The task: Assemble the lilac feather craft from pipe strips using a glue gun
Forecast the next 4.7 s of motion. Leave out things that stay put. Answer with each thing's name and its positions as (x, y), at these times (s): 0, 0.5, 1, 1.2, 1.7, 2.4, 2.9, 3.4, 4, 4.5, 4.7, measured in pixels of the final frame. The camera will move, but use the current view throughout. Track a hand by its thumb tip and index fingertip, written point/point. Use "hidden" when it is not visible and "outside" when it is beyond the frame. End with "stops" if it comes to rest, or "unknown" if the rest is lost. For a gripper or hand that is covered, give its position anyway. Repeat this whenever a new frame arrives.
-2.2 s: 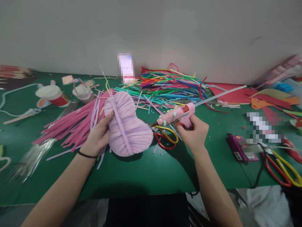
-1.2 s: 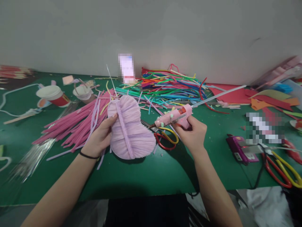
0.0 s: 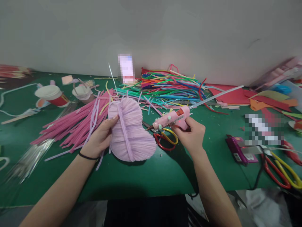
lilac butterfly-shaped pipe cleaner craft: (130, 131) (130, 132) (132, 133) (132, 133) (133, 134) (121, 123) (124, 125) (124, 125) (72, 129) (55, 146) (86, 134)
pink hot glue gun: (174, 118) (174, 118) (173, 117) (174, 117) (175, 116) (180, 123) (186, 117) (190, 121) stops
left hand: (120, 118)/(124, 116) (122, 118)/(125, 117) (124, 118)/(128, 115) (125, 118)/(128, 115) (126, 120)/(128, 117) (115, 115)/(113, 111) (118, 119)/(116, 113) (118, 121)/(116, 117) (54, 116)/(48, 116) (28, 132)/(29, 130) (65, 123)/(68, 121)
right hand: (174, 124)/(182, 131) (174, 125)/(183, 131) (173, 124)/(184, 131) (173, 124)/(183, 131) (173, 123)/(182, 130) (180, 127)/(186, 128) (185, 120)/(190, 122) (164, 112)/(164, 112) (121, 117)/(118, 112) (114, 112)/(113, 112) (131, 91)/(129, 92)

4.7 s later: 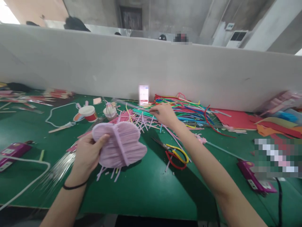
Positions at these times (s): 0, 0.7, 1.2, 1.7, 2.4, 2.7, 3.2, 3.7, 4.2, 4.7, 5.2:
lilac butterfly-shaped pipe cleaner craft: (119, 144) (146, 144) (146, 146) (144, 145) (144, 144) (146, 144) (151, 144) stops
lilac pipe cleaner strip: (145, 110) (188, 117) (188, 115) (185, 120) (181, 121) (181, 120) (181, 119) (181, 125) (176, 127) (175, 127) (176, 124)
left hand: (111, 134)/(108, 133) (143, 135)/(137, 125) (144, 134)/(142, 129) (143, 131)/(142, 129) (144, 132)/(143, 131) (147, 139)/(143, 124) (148, 142)/(152, 134) (148, 137)/(147, 132) (147, 137)/(148, 134) (147, 139)/(150, 133) (149, 139)/(148, 131)
right hand: (151, 113)/(149, 113) (192, 122)/(189, 123) (191, 119)/(187, 118) (189, 121)/(189, 123) (184, 121)/(185, 124) (185, 121)/(187, 124) (186, 119)/(188, 122) (180, 130)/(174, 122) (166, 129)/(159, 134) stops

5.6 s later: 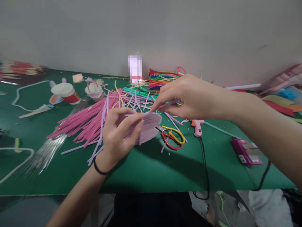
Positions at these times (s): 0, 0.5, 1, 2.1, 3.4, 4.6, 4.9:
lilac butterfly-shaped pipe cleaner craft: (143, 129) (142, 129) (142, 128) (141, 127) (137, 126) stops
lilac pipe cleaner strip: (174, 103) (177, 103) (172, 109) (160, 110) (155, 114) (157, 112) (155, 114)
left hand: (140, 122)/(144, 115) (138, 122)/(143, 116) (138, 121)/(142, 116) (137, 119)/(142, 115) (128, 117)/(132, 112) (126, 115)/(128, 111) (126, 115)/(128, 112)
right hand: (159, 108)/(152, 113) (167, 106)/(160, 109) (167, 110)/(158, 111) (168, 114)/(159, 112) (164, 122)/(154, 116) (167, 121)/(157, 114) (165, 125)/(157, 118)

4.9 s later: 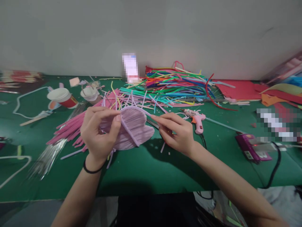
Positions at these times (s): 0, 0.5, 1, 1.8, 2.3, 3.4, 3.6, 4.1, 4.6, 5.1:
lilac pipe cleaner strip: (149, 114) (146, 115) (146, 116) (147, 119) (146, 118) (145, 122) (146, 123) stops
right hand: (161, 125)/(150, 118) (157, 125)/(146, 117) (157, 125)/(148, 119) (156, 127)/(147, 122) (156, 127)/(147, 122) (156, 132)/(146, 125) (156, 132)/(147, 128) (156, 130)/(146, 129) stops

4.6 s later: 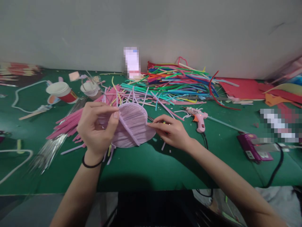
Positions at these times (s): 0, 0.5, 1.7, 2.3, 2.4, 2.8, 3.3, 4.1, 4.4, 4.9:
lilac butterfly-shaped pipe cleaner craft: (129, 126) (129, 126) (128, 127) (126, 129) (125, 129) (124, 129) stops
left hand: (117, 114)/(118, 110) (117, 114)/(118, 110) (117, 114)/(117, 110) (115, 120)/(113, 114) (114, 120)/(111, 115) (112, 120)/(110, 115) (112, 119)/(110, 115) (113, 120)/(111, 117) (114, 120)/(112, 116) (116, 122)/(102, 113)
right hand: (158, 129)/(147, 127) (158, 128)/(147, 127) (162, 126)/(149, 127) (160, 131)/(148, 130) (161, 132)/(148, 130) (163, 130)/(152, 129) (161, 130)/(150, 130) (147, 129)/(147, 129) stops

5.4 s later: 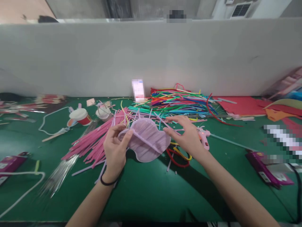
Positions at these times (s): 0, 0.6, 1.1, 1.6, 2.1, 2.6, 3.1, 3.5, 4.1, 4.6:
lilac butterfly-shaped pipe cleaner craft: (145, 139) (151, 145) (152, 147) (152, 146) (152, 146) (151, 148) (151, 149) (152, 150) (149, 150) (147, 151)
lilac pipe cleaner strip: (157, 128) (165, 126) (165, 128) (165, 129) (164, 130) (159, 131) (154, 131) (156, 135) (153, 134) (151, 135)
left hand: (131, 130)/(124, 127) (145, 137)/(144, 135) (147, 141)/(147, 139) (145, 141)/(146, 139) (143, 141)/(143, 140) (148, 138)/(145, 132) (145, 135)/(143, 132) (148, 138)/(145, 139) (146, 138)/(144, 139) (148, 141)/(146, 141)
right hand: (164, 129)/(165, 120) (153, 132)/(152, 129) (154, 135)/(154, 135) (153, 138)/(154, 136) (154, 139)/(154, 134) (149, 138)/(149, 135) (151, 134)/(152, 134) (152, 143)/(150, 130) (155, 140)/(153, 134) (153, 138)/(153, 138)

